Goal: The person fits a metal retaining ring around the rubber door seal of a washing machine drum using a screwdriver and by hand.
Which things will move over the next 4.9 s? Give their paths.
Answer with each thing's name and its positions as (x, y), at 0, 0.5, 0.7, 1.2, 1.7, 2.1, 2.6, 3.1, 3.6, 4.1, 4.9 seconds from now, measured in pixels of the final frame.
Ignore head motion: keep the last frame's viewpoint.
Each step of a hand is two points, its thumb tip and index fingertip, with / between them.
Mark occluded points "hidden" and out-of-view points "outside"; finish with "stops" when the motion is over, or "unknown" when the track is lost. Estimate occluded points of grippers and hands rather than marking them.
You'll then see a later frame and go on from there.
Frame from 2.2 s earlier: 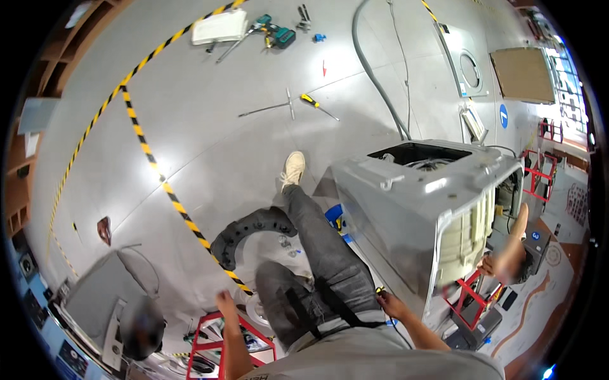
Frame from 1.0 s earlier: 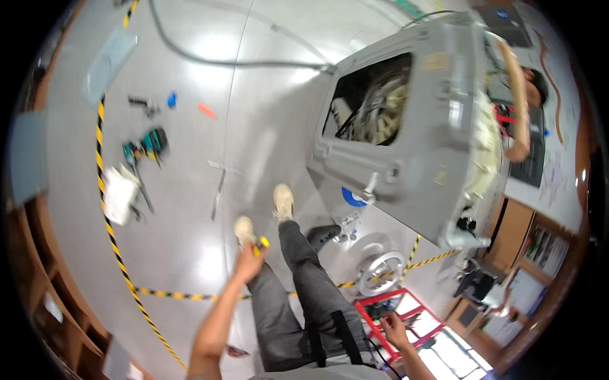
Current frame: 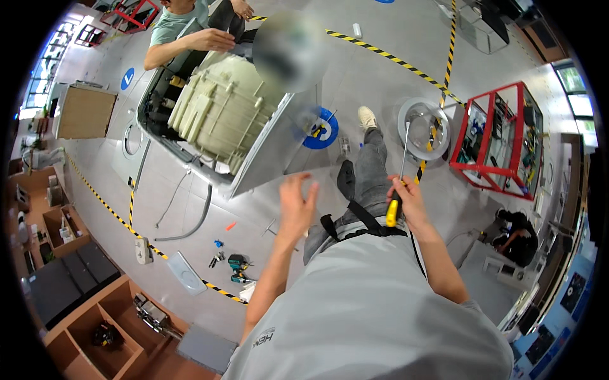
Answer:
large flathead screwdriver with yellow and black handle: (399, 185) (378, 25) (337, 15) (296, 20) (297, 27) (328, 63) (316, 84) (315, 92) (320, 92) (315, 92) (312, 97)
left hand: (315, 186)/(308, 175) (260, 104)/(255, 115) (266, 98)/(262, 107) (260, 97)/(256, 100) (290, 42)/(285, 48) (304, 75)/(298, 81) (291, 84)/(284, 88) (289, 90)/(283, 94) (297, 92)/(291, 97) stops
right hand: (395, 179)/(388, 179) (392, 50)/(385, 47) (354, 31)/(341, 30) (297, 18)/(301, 25) (294, 18)/(292, 30) (265, 59)/(261, 66) (257, 64)/(258, 68) (266, 64)/(257, 67) (262, 66)/(259, 71) (274, 72)/(275, 83) (277, 76)/(281, 88)

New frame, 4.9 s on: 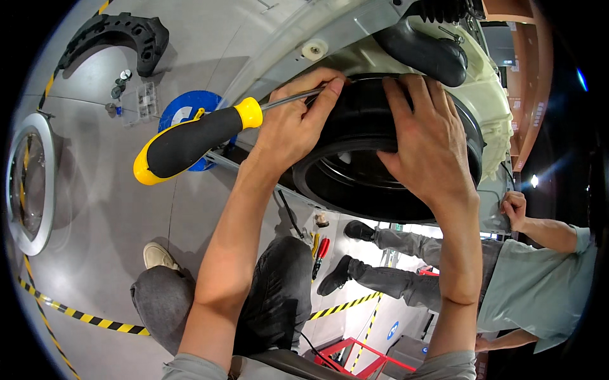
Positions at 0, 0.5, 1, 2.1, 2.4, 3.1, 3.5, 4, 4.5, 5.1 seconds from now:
large flathead screwdriver with yellow and black handle: (256, 110) (250, 122) (230, 124) (231, 138) (241, 154) (243, 168) (240, 171) (254, 170) (263, 189) (274, 199)
left hand: (339, 84)/(337, 85) (327, 91)/(332, 87) (303, 95)/(314, 95) (283, 114)/(293, 108) (285, 122)/(294, 117) (283, 131)/(294, 131) (276, 142)/(289, 140) (288, 154)/(295, 152) (289, 164)/(299, 161) (294, 171)/(305, 167)
right hand: (387, 141)/(393, 83) (359, 135)/(388, 84) (371, 119)/(378, 83) (326, 127)/(314, 96) (340, 128)/(322, 97) (346, 129)/(316, 104) (346, 127)/(315, 103) (347, 123)/(316, 103) (348, 120)/(315, 100) (353, 118)/(320, 101)

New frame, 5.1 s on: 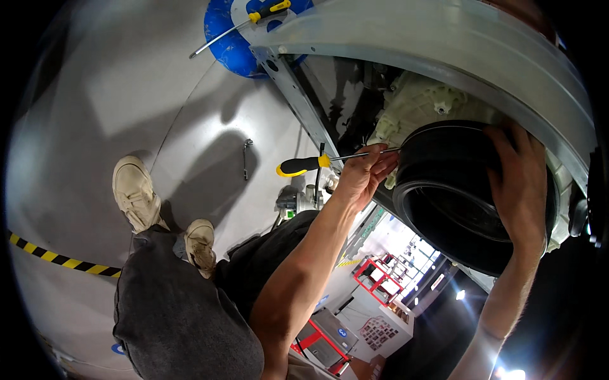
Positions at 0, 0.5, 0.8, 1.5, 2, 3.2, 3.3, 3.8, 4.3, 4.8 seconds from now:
large flathead screwdriver with yellow and black handle: (329, 160) (330, 153) (328, 150) (328, 149) (287, 137) (307, 219) (303, 221) (334, 169) (347, 152) (349, 149)
left hand: (375, 144)/(385, 145) (379, 145)/(385, 146) (378, 144)/(385, 147) (374, 148)/(380, 148) (340, 131)/(347, 135) (311, 186)/(325, 187) (312, 187)/(326, 190) (407, 204)/(415, 199) (427, 165)/(441, 166) (437, 166)/(452, 166)
right hand: (504, 169)/(495, 130) (501, 167)/(492, 132) (477, 161)/(474, 127) (390, 172)/(397, 151) (391, 176)/(394, 156) (321, 203)/(315, 193) (316, 204)/(313, 194) (340, 172)/(328, 167) (366, 154)/(355, 146) (363, 152)/(356, 144)

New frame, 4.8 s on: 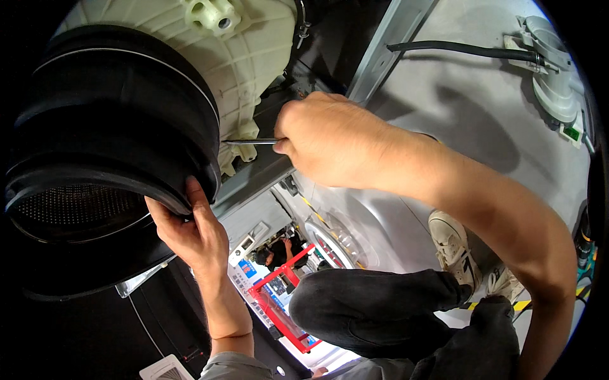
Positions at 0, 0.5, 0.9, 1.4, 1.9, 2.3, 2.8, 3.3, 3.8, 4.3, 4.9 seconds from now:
large flathead screwdriver with yellow and black handle: (309, 142) (309, 131) (323, 99) (312, 86) (308, 68) (310, 63) (304, 55) (312, 44) (254, 76) (241, 85) (251, 76)
left hand: (189, 180)/(159, 166) (187, 183)/(159, 167) (194, 182)/(167, 169) (218, 163)/(181, 156) (196, 142)/(176, 141) (190, 143)/(178, 143) (189, 142)/(177, 142) (194, 144)/(180, 145) (194, 144)/(177, 141) (194, 145)/(178, 143) (198, 147)/(180, 135)
right hand: (291, 143)/(296, 146) (283, 134)/(299, 137) (292, 109)/(296, 112) (298, 92)/(314, 90) (289, 77)/(318, 75) (292, 72)/(318, 71) (292, 67)/(316, 70) (295, 52)/(319, 57) (225, 90)/(240, 87) (225, 98)/(237, 97) (226, 84)/(231, 82)

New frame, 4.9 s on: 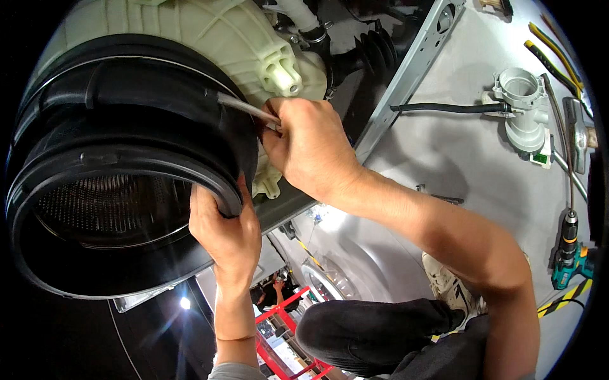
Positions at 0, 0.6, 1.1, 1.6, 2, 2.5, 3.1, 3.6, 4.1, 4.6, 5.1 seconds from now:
large flathead screwdriver with yellow and black handle: (288, 128) (307, 120) (255, 73) (268, 44) (269, 69) (266, 38) (245, 41) (213, 10) outside outside (101, 5)
left hand: (235, 180)/(223, 167) (236, 177)/(224, 172) (238, 175)/(225, 171) (240, 177)/(226, 172) (242, 176)/(228, 172) (243, 180)/(230, 169) (246, 181)/(232, 173) (252, 186)/(240, 175) (263, 187)/(249, 168) (270, 188)/(252, 170) (278, 201)/(243, 179)
right hand: (268, 131)/(272, 130) (278, 114)/(299, 122) (237, 82)/(248, 84) (243, 58)/(253, 55) (234, 76)/(252, 72) (217, 46)/(229, 50) (206, 46)/(205, 45) (149, 33)/(184, 22) (107, 28)/(131, 16) (111, 22)/(125, 19) (77, 36)/(97, 25)

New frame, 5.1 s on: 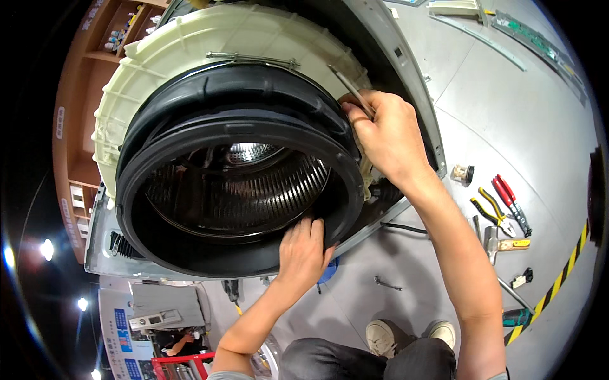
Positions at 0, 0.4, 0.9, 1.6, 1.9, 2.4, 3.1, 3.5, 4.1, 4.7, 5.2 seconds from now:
large flathead screwdriver with yellow and black handle: (371, 114) (360, 74) (344, 85) (346, 80) (342, 80) (346, 81) (349, 84) (346, 83) (346, 83) (355, 78) (339, 84)
metal wire retaining ring with spring screw: (252, 62) (298, 88) (293, 101) (283, 97) (282, 99) (278, 100) (284, 98) (283, 96) (282, 99) (284, 95) (285, 93)
left hand: (327, 245)/(320, 224) (179, 158)/(171, 148) (213, 61)/(206, 61) (217, 63)/(212, 57) (216, 62)/(210, 59) (216, 64)/(208, 61) (215, 64)/(210, 59) (216, 62)/(210, 57) stops
right hand: (352, 105)/(350, 105) (323, 71)/(329, 67) (313, 76)/(322, 74) (309, 71)/(314, 71) (307, 69)/(310, 66) (307, 70)/(308, 70) (311, 69)/(317, 72) (307, 66)/(314, 77) (308, 70)/(309, 79) (309, 77)/(311, 68) (308, 65)/(311, 74)

